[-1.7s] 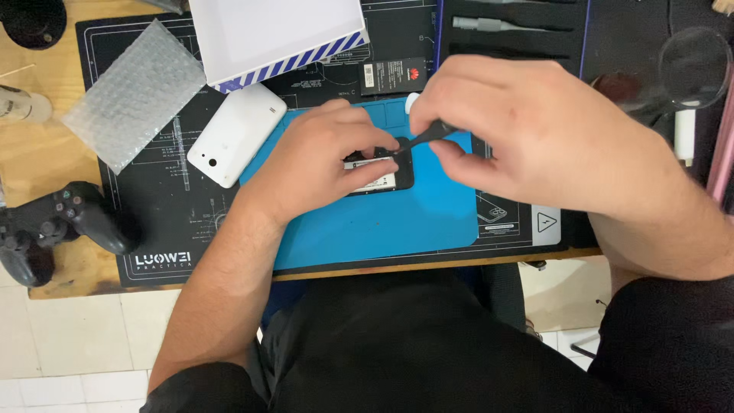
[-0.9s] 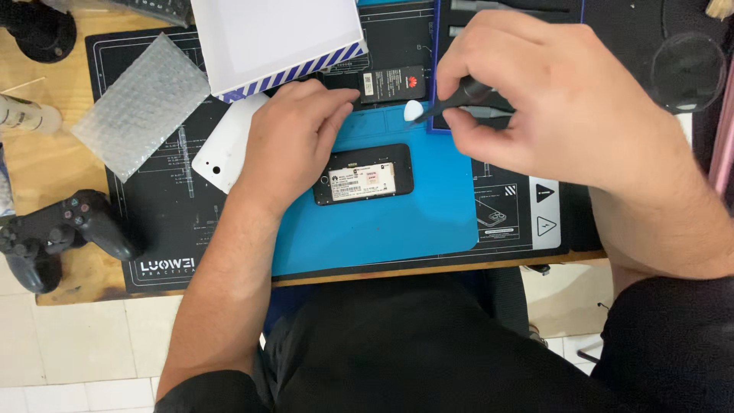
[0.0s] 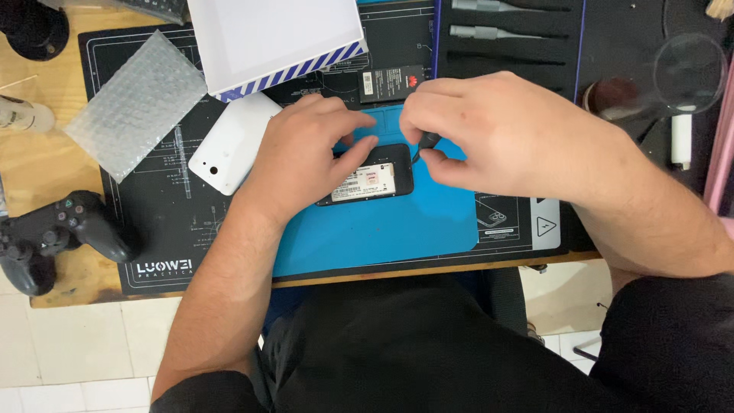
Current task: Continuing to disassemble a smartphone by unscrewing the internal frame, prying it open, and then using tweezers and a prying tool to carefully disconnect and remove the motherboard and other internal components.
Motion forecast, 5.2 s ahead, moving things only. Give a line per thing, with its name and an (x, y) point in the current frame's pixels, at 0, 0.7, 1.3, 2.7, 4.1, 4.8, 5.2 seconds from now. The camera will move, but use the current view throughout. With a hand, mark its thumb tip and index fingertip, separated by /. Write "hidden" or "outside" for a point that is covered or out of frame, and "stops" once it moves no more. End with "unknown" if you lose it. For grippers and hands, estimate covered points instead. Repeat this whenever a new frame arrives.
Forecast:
dark grey precision screwdriver: (428, 141) (426, 160) (408, 181) hidden (448, 115) (433, 132) (433, 133)
left hand: (373, 138)/(372, 127) (376, 153)/(374, 132) (375, 162)/(374, 133) (382, 164)/(385, 143) (358, 127)/(355, 128) (359, 136)/(353, 86) (348, 158)/(350, 125)
right hand: (438, 148)/(425, 141) (434, 161)/(429, 161) (408, 179)/(408, 180) (384, 192)/(411, 180) (443, 113)/(467, 116) (434, 134)/(439, 134) (436, 141)/(438, 138)

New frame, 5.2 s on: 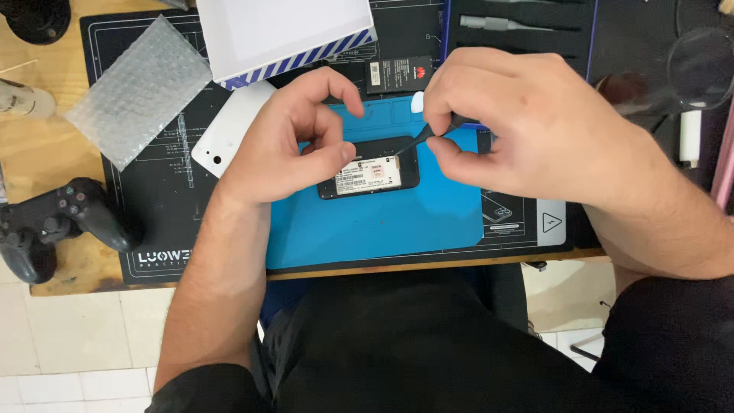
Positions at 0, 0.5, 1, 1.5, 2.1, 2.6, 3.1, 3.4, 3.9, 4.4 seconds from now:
dark grey precision screwdriver: (442, 126) (451, 118) (356, 114) (348, 116) (309, 132) hidden hidden hidden (335, 142) (341, 128)
left hand: (354, 150)/(357, 117) (295, 150)/(344, 77) (343, 134)/(347, 127) (343, 133)/(333, 132) (343, 141)/(320, 142) (302, 133)/(303, 138) (316, 141)/(320, 149) (323, 144)/(312, 154) (319, 147)/(313, 151) (321, 146)/(324, 148)
right hand: (444, 134)/(447, 131) (439, 123)/(460, 120) (357, 122)/(349, 115) (351, 123)/(338, 119) (320, 140)/(335, 129) (329, 121)/(325, 126) (317, 138)/(350, 115) (320, 139)/(358, 114) (336, 147)/(333, 126) (346, 139)/(335, 127)

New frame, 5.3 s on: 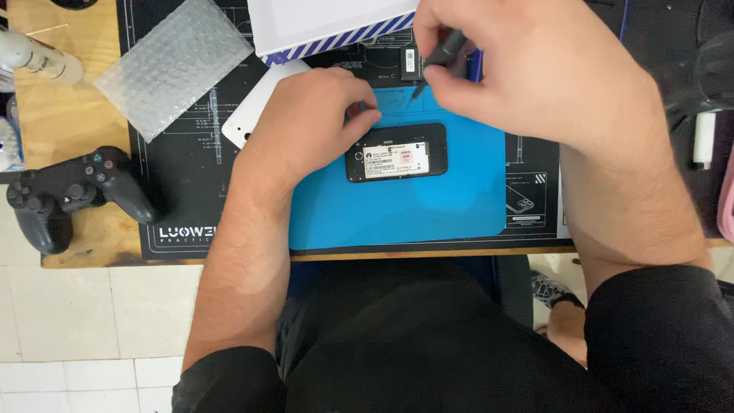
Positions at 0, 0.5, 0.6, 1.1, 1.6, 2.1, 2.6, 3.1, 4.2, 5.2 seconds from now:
dark grey precision screwdriver: (443, 56) (431, 62) (428, 67) (436, 47) (437, 49) (388, 108) (385, 102) hidden hidden (379, 115)
left hand: (374, 113)/(370, 117) (384, 122)/(378, 129) (384, 122)/(378, 128) (390, 113)/(388, 113) (376, 87)/(385, 94) (357, 99)/(340, 115) (358, 95)/(337, 112) (351, 106)/(351, 109) (335, 108)/(335, 113) (340, 133)/(336, 133)
right hand: (439, 62)/(438, 55) (428, 73)/(427, 61) (426, 79)/(425, 66) (426, 64)/(427, 46) (430, 67)/(430, 53) (387, 118)/(379, 109) (383, 114)/(373, 101) (355, 141)/(373, 107) (394, 127)/(359, 118) (371, 123)/(363, 110)

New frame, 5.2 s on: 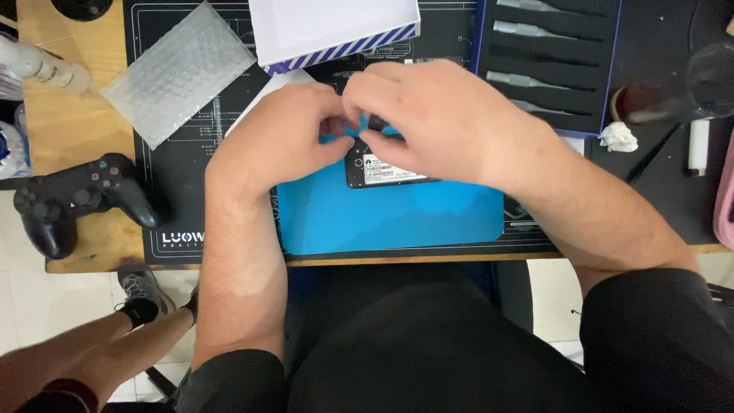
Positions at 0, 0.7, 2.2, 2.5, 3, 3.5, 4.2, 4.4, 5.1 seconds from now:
dark grey precision screwdriver: (377, 124) (386, 112) (381, 99) (370, 103) hidden hidden hidden hidden hidden
left hand: (340, 141)/(336, 141) (353, 146)/(359, 143) (349, 126)/(361, 119) (367, 127)/(350, 131) (362, 121)/(350, 134) (343, 142)/(333, 131) (344, 158)/(340, 141) stops
right hand: (370, 132)/(362, 119) (395, 127)/(369, 117) (376, 112)/(367, 101) (365, 113)/(357, 105) (338, 117)/(374, 86) (328, 139)/(332, 105) (343, 124)/(346, 91) (367, 115)/(338, 114) (348, 126)/(348, 98)

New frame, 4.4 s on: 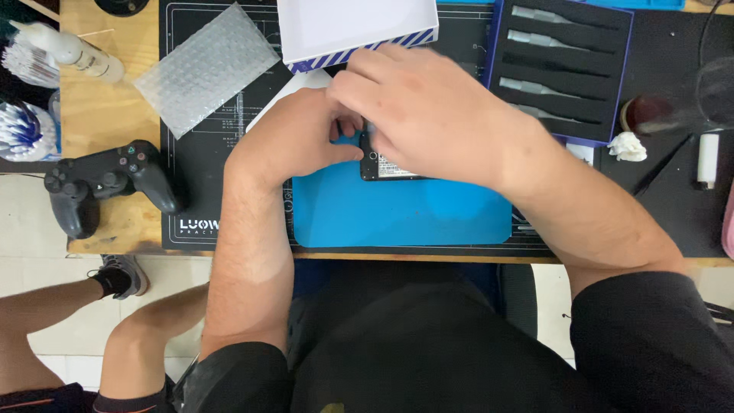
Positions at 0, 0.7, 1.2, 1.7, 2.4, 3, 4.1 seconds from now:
dark grey precision screwdriver: hidden hidden hidden hidden (383, 84) (427, 43) (373, 160)
left hand: (359, 156)/(351, 136) (360, 157)/(354, 138) (361, 155)/(356, 142) (360, 155)/(353, 135) (366, 125)/(356, 129) (372, 92)/(380, 98) (346, 115)/(366, 98)
right hand: (384, 113)/(356, 110) (365, 124)/(366, 96) (349, 125)/(365, 95) (385, 115)/(359, 113) (376, 99)/(379, 80) (412, 59)/(428, 42) (379, 164)/(374, 162)

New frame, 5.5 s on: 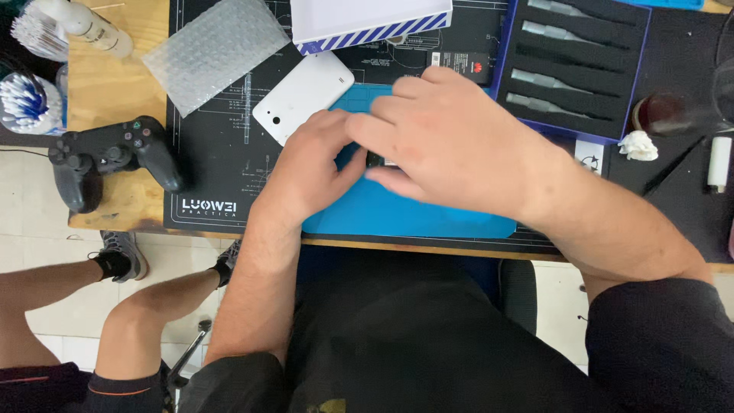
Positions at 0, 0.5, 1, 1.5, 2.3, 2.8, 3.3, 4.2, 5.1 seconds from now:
dark grey precision screwdriver: hidden hidden (391, 136) (456, 63) (407, 109) (393, 125) hidden hidden (436, 67)
left hand: (363, 148)/(371, 142) (360, 153)/(370, 147) (371, 163)/(377, 156) (375, 109)/(373, 115) (362, 85)/(375, 75) (374, 119)/(361, 125) (383, 115)/(366, 125) (379, 115)/(366, 117) (392, 125)/(391, 129)
right hand: (374, 171)/(367, 130) (396, 158)/(358, 151) (405, 136)/(376, 141) (465, 77)/(446, 63) (419, 115)/(400, 108) (402, 131)/(394, 128) (371, 137)/(401, 115) (374, 156)/(372, 100) (427, 84)/(423, 66)

